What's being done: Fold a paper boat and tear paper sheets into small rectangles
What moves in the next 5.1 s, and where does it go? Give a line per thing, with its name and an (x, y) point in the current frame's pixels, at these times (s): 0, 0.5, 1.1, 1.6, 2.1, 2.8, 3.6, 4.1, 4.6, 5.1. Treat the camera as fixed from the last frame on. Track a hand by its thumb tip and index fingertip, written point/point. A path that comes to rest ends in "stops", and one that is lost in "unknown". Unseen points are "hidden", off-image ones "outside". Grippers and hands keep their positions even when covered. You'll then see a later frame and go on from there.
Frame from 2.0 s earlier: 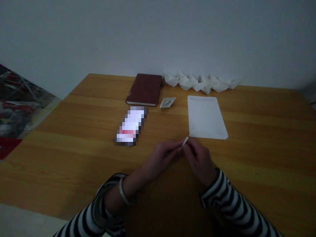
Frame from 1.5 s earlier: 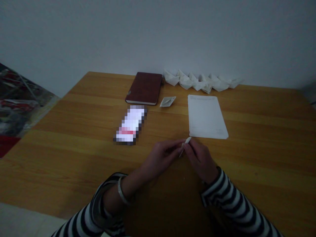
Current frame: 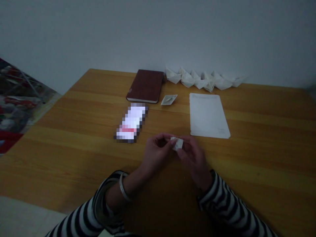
white folded paper boat: (177, 144) (177, 152) (183, 144) (182, 143) (180, 143) (183, 146) (183, 144) (184, 142) (184, 142) (183, 139)
left hand: (178, 141)/(176, 141) (178, 146)/(174, 151) (181, 147)/(183, 143) (181, 147)/(184, 144) (177, 143)/(180, 141) (183, 150)/(185, 145) (182, 148)/(184, 145) (183, 149)/(185, 146) (183, 146)/(183, 144) (173, 136)/(176, 136)
right hand: (179, 149)/(179, 141) (176, 151)/(178, 156) (182, 147)/(179, 145) (182, 147)/(178, 144) (182, 147)/(177, 144) (183, 147)/(180, 144) (186, 147)/(185, 145) (185, 147)/(182, 143) (186, 145)/(186, 144) (190, 140)/(191, 138)

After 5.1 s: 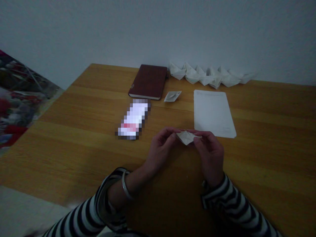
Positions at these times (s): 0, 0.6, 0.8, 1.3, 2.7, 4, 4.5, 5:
white folded paper boat: (187, 138) (188, 141) (188, 141) (184, 140) (181, 139) (185, 141) (194, 144) (194, 147)
left hand: (176, 134)/(179, 134) (181, 149)/(186, 146) (183, 144)/(181, 142) (184, 141)/(175, 133) (180, 136)/(183, 135) (184, 141)/(184, 126) (186, 128)/(188, 128) (191, 148)/(196, 142)
right hand: (194, 138)/(195, 136) (190, 145)/(196, 145) (193, 141)/(199, 144) (192, 139)/(194, 134) (184, 142)/(180, 135) (177, 148)/(177, 148) (190, 142)/(188, 145) (188, 145)/(185, 147)

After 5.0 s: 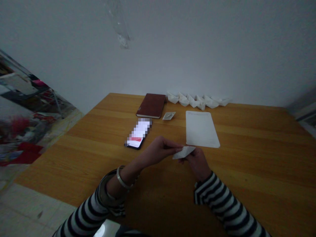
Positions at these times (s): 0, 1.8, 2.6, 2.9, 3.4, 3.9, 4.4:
white folded paper boat: (184, 153) (185, 149) (183, 149) (186, 149) (183, 147) stops
small white paper boat: (169, 116) (170, 116) (169, 139) (166, 135) (171, 141) (174, 142) (174, 141)
left hand: (181, 152)/(185, 148) (169, 114)/(168, 115) (171, 142)/(172, 133) (164, 134)/(170, 132) (166, 137)/(172, 134) (169, 140)/(175, 135) (169, 139)/(175, 135)
right hand: (180, 152)/(178, 154) (183, 148)/(182, 152) (183, 147)/(180, 150) (185, 147)/(184, 149) (182, 148)/(182, 152) stops

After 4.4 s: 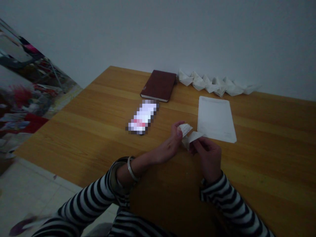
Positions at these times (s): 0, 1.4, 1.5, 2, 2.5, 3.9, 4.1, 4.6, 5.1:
white folded paper boat: (195, 137) (194, 141) (193, 139) (185, 134) (178, 124) hidden hidden hidden hidden
small white paper boat: (185, 131) (193, 139) (192, 137) (185, 134) (178, 124) (181, 97) stops
white paper sheet: (216, 119) (216, 119) (216, 119) (216, 119) (216, 119) (218, 117) (219, 116) (213, 115) (211, 114)
left hand: (182, 129)/(186, 124) (198, 147)/(196, 136) (195, 141)/(194, 134) (184, 135)/(190, 126) (177, 123)/(182, 117) (202, 130)/(205, 125) (202, 127)/(204, 125) (212, 118)/(211, 126) (214, 119)/(213, 126)
right hand: (193, 140)/(192, 144) (191, 145)/(190, 146) (190, 144)/(189, 141) (207, 139)/(201, 134) (203, 138)/(199, 135) (249, 130)/(249, 126) (248, 130)/(249, 125) (217, 132)/(220, 117) (216, 137)/(214, 118)

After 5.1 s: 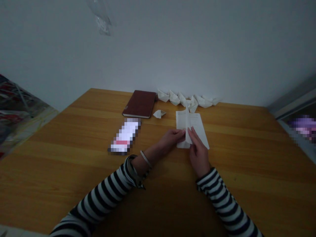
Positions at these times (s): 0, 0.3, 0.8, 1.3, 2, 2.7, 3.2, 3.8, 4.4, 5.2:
left hand: (187, 131)/(190, 137) (188, 130)/(190, 136) (188, 131)/(188, 137) (188, 131)/(187, 137) (193, 144)/(191, 138) (194, 143)/(190, 137) (193, 141)/(189, 137) (192, 136)/(189, 137) (194, 142)/(193, 146) (192, 137)/(192, 146)
right hand: (194, 146)/(189, 130) (193, 146)/(189, 130) (188, 145)/(193, 129) (185, 144)/(191, 131) (188, 143)/(193, 131) (188, 143)/(192, 131) (186, 145)/(192, 131) (186, 145)/(193, 130) (203, 133)/(197, 139) (207, 133)/(199, 137)

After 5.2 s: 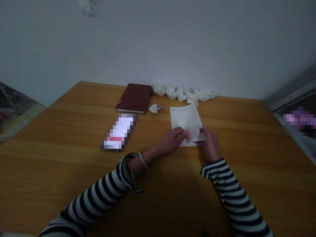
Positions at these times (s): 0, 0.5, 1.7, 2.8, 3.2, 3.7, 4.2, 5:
white paper sheet: (187, 122) (187, 122) (185, 123) (183, 123) (185, 128) (169, 165) (161, 154) (159, 148)
stack of white paper: (189, 128) (189, 129) (187, 129) (185, 129) (186, 129) (182, 126) stops
left hand: (189, 132)/(189, 141) (189, 131)/(189, 141) (193, 139)/(186, 145) (195, 148)/(190, 145) (182, 126)/(181, 139) (170, 180)/(174, 162) (153, 147)/(157, 141) (149, 150)/(154, 135)
right hand: (204, 127)/(196, 132) (197, 128)/(194, 135) (199, 130)/(191, 136) (192, 134)/(190, 140) (193, 135)/(198, 129) (178, 154)/(171, 152) (173, 153)/(169, 155) (177, 152)/(172, 147)

